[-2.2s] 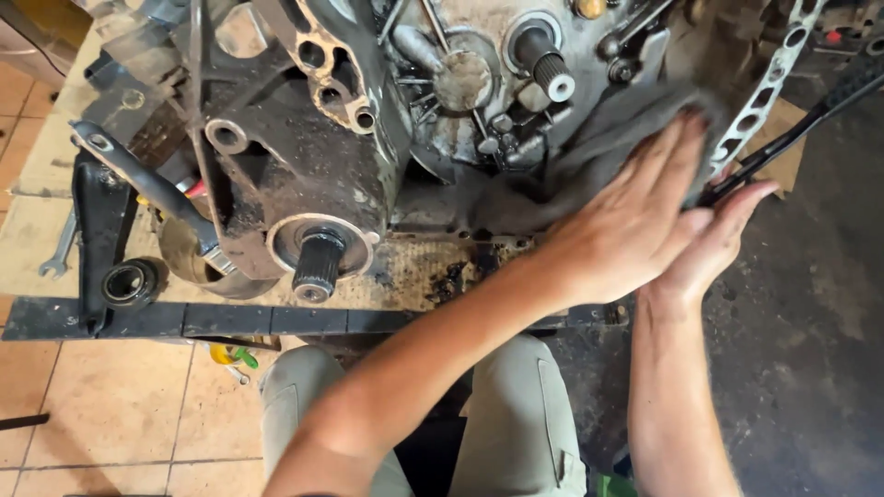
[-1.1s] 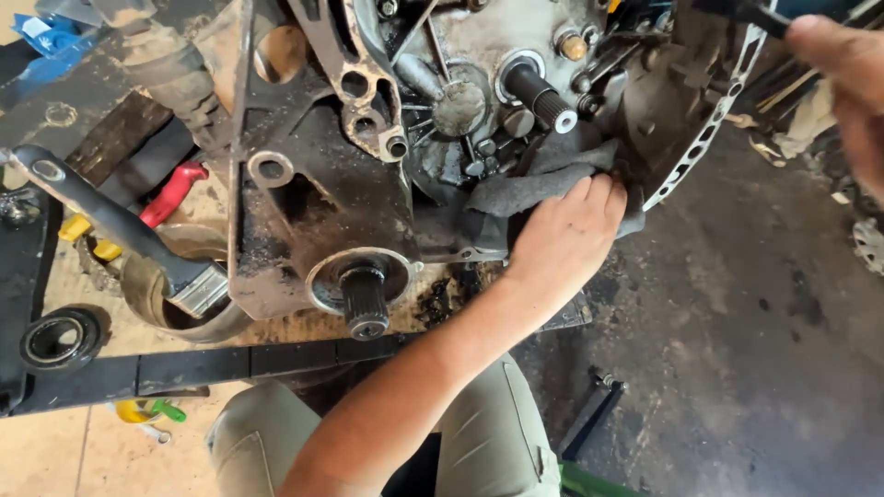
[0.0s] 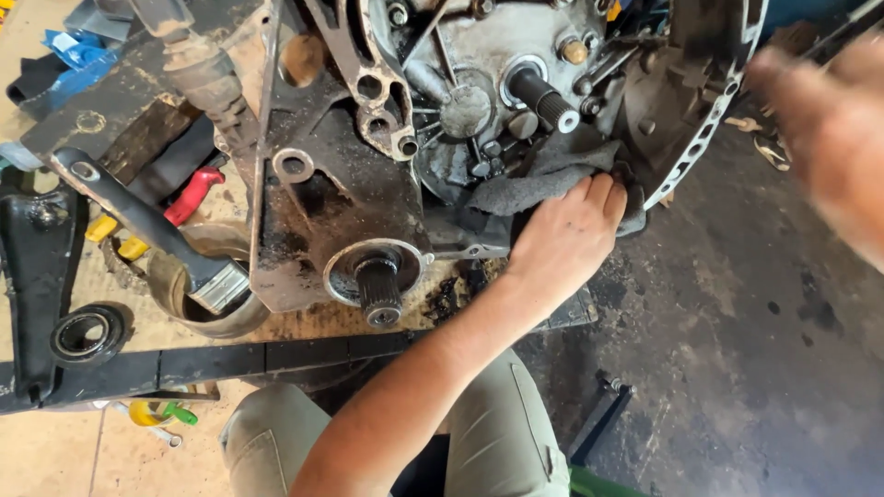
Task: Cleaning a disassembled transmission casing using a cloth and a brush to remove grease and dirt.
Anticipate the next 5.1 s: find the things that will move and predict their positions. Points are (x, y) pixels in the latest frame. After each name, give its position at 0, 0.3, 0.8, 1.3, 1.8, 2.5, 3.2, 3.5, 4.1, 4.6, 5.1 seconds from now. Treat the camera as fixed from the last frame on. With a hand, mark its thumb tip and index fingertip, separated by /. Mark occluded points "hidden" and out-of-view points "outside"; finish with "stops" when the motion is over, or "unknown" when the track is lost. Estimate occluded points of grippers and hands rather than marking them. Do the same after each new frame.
small black wire brush: (743, 75) (758, 22) (749, 40) (752, 39) (704, 62) (701, 73) (747, 73) (734, 91) (742, 95) (707, 91) hidden
right hand: (794, 89)/(766, 61) (788, 61)/(781, 59) (783, 92)/(767, 41) (764, 88)/(762, 46) (740, 93)/(726, 46) (739, 104)/(729, 63) (778, 80)/(750, 65) (770, 86)/(743, 83) (775, 98)/(747, 81) (745, 99)/(729, 86) unknown

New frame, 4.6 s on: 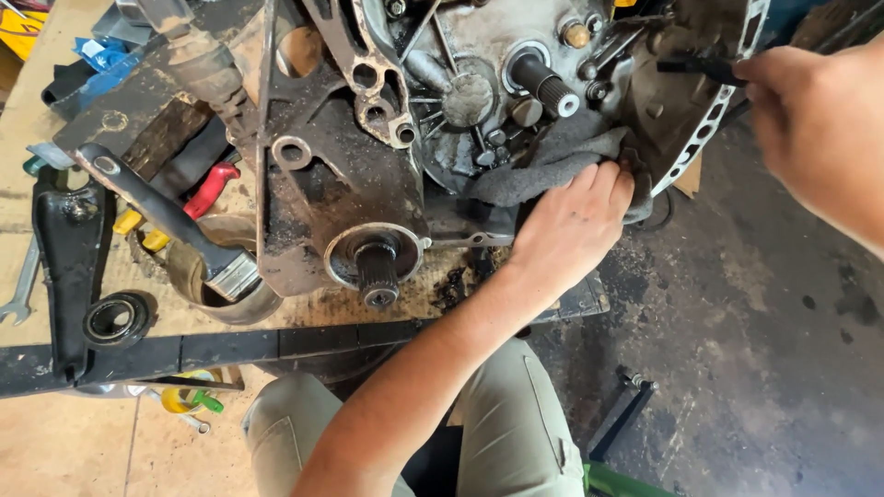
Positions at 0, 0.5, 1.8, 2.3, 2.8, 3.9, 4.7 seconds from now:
dark gray cleaning cloth: (566, 168) (567, 172) (564, 169) (560, 166) (566, 167) (601, 213) (578, 247)
small black wire brush: (729, 75) hidden (752, 71) (737, 86) (735, 119) (649, 247) (633, 254)
left hand: (603, 209)/(620, 177) (604, 210)/(622, 183) (615, 217)/(615, 188) (608, 215)/(616, 183) (619, 218)/(623, 182) (622, 191)/(600, 193) (582, 207)/(584, 193)

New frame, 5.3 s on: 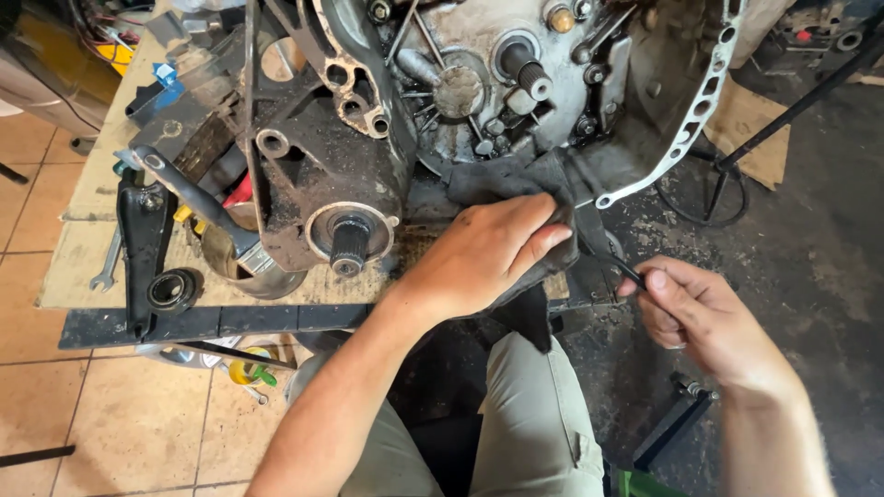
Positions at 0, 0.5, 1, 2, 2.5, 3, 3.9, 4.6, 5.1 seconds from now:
dark gray cleaning cloth: (522, 221) (533, 237) (555, 111) (551, 127) (548, 115) (538, 115) (580, 69) (630, 102) (455, 82)
small black wire brush: (615, 260) (686, 238) (718, 256) (729, 284) (729, 287) (720, 291) (728, 305) (742, 311) (727, 310)
left hand: (564, 234)/(536, 237) (524, 213)/(531, 210) (630, 125)/(627, 71) (568, 99)/(593, 67) (581, 84)/(610, 38) (580, 86)/(613, 36) (590, 45)/outside (631, 135)/(637, 91) (471, 138)/(481, 96)
right hand: (655, 280)/(622, 291) (713, 270)/(681, 265) (739, 290)/(711, 281) (751, 312)/(713, 302) (752, 318)/(713, 309) (742, 320)/(705, 310) (752, 333)/(713, 322) (762, 345)/(726, 329) (749, 342)/(712, 330)

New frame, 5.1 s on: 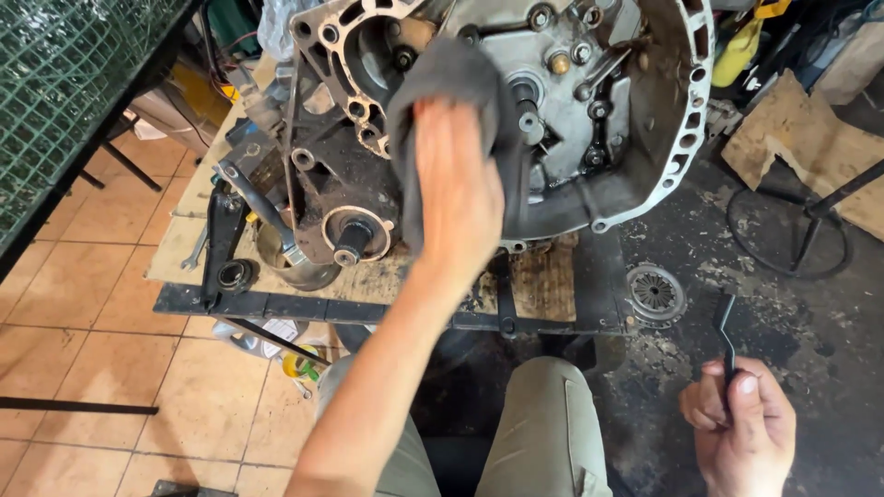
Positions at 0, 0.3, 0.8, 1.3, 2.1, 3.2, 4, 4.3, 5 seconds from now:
dark gray cleaning cloth: (453, 117) (444, 117) (460, 152) (465, 164) (469, 163) (476, 159) (502, 161) (498, 158) (495, 157)
small black wire brush: (728, 348) (719, 339) (732, 344) (727, 348) (734, 354) (724, 361) (726, 364) stops
left hand: (468, 164)/(474, 129) (469, 155)/(487, 110) (489, 163)/(498, 148) (476, 195)/(490, 163) (482, 179)/(498, 152) (506, 175)/(516, 145) (549, 160)/(572, 128) (542, 163)/(556, 109) (567, 142)/(572, 142)
right hand: (746, 382)/(713, 368) (736, 375)/(704, 359) (747, 384)/(713, 367) (743, 385)/(707, 369) (751, 389)/(715, 373) (742, 397)/(708, 377) (744, 396)/(709, 379) stops

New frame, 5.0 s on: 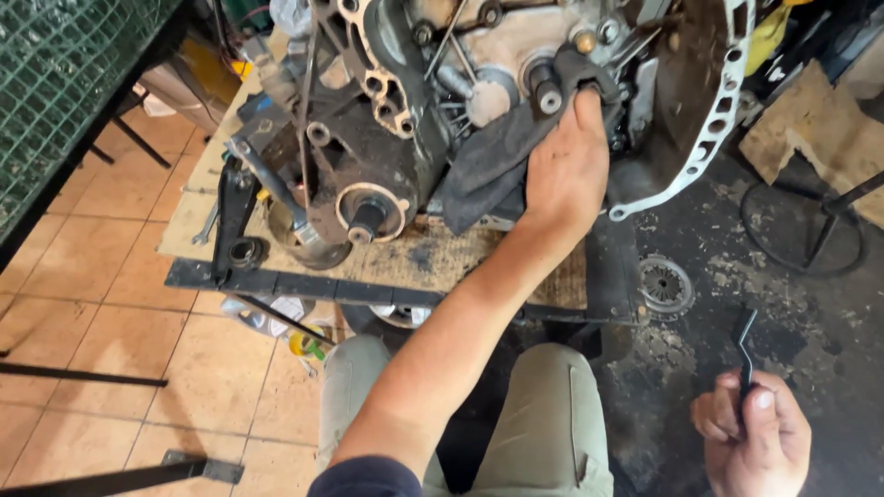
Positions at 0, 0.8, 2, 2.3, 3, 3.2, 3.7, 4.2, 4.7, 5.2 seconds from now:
dark gray cleaning cloth: (514, 141) (371, 56) (412, 159) (424, 163) (442, 170) (457, 173) (457, 185) (471, 188) (468, 191) (508, 199)
small black wire brush: (746, 363) (751, 366) (740, 381) (741, 380) (764, 398) (769, 402) (685, 321) (666, 210) (667, 214) (692, 220)
left hand: (590, 127)/(595, 128) (494, 90)/(437, 35) (468, 212)/(470, 211) (490, 210)/(493, 215) (513, 206)/(503, 216) (528, 181)/(524, 203) (525, 190)/(523, 192) (522, 189)/(523, 186) (521, 191)/(523, 190) (561, 206)/(554, 205)
right hand: (762, 398)/(729, 379) (766, 406)/(731, 385) (758, 420)/(718, 401) (761, 421)/(721, 403) (782, 440)/(742, 420) (785, 443)/(742, 422) (710, 354)/(698, 330) (683, 227)/(675, 203) (688, 232)/(680, 208) (710, 246)/(708, 225)

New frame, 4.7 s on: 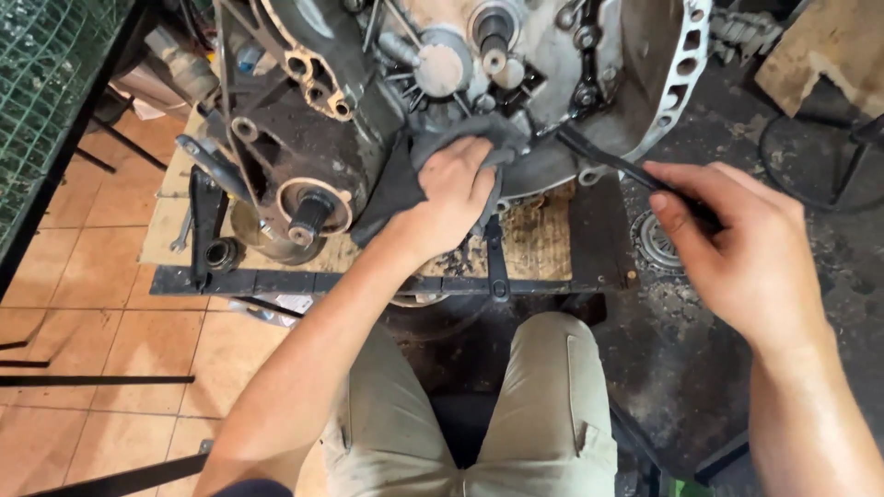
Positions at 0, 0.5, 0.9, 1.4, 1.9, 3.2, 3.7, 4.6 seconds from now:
dark gray cleaning cloth: (435, 166) (473, 172) (473, 167) (430, 202) (479, 194) (465, 261) (514, 271) (510, 163)
small black wire brush: (638, 175) (666, 179) (693, 189) (635, 175) (607, 156) (546, 237) (544, 240) (539, 246)
left hand: (490, 161)/(495, 158) (528, 175)/(524, 173) (554, 174)/(551, 154) (457, 248)/(465, 226) (544, 187)/(509, 185) (450, 296)/(466, 259) (472, 261)/(508, 231) (467, 181)/(460, 160)
right hand: (661, 194)/(654, 167) (688, 207)/(685, 183) (716, 212)/(718, 186) (668, 197)/(661, 164) (641, 177)/(638, 143) (584, 252)/(589, 223) (583, 272)/(563, 252) (575, 146)/(570, 121)

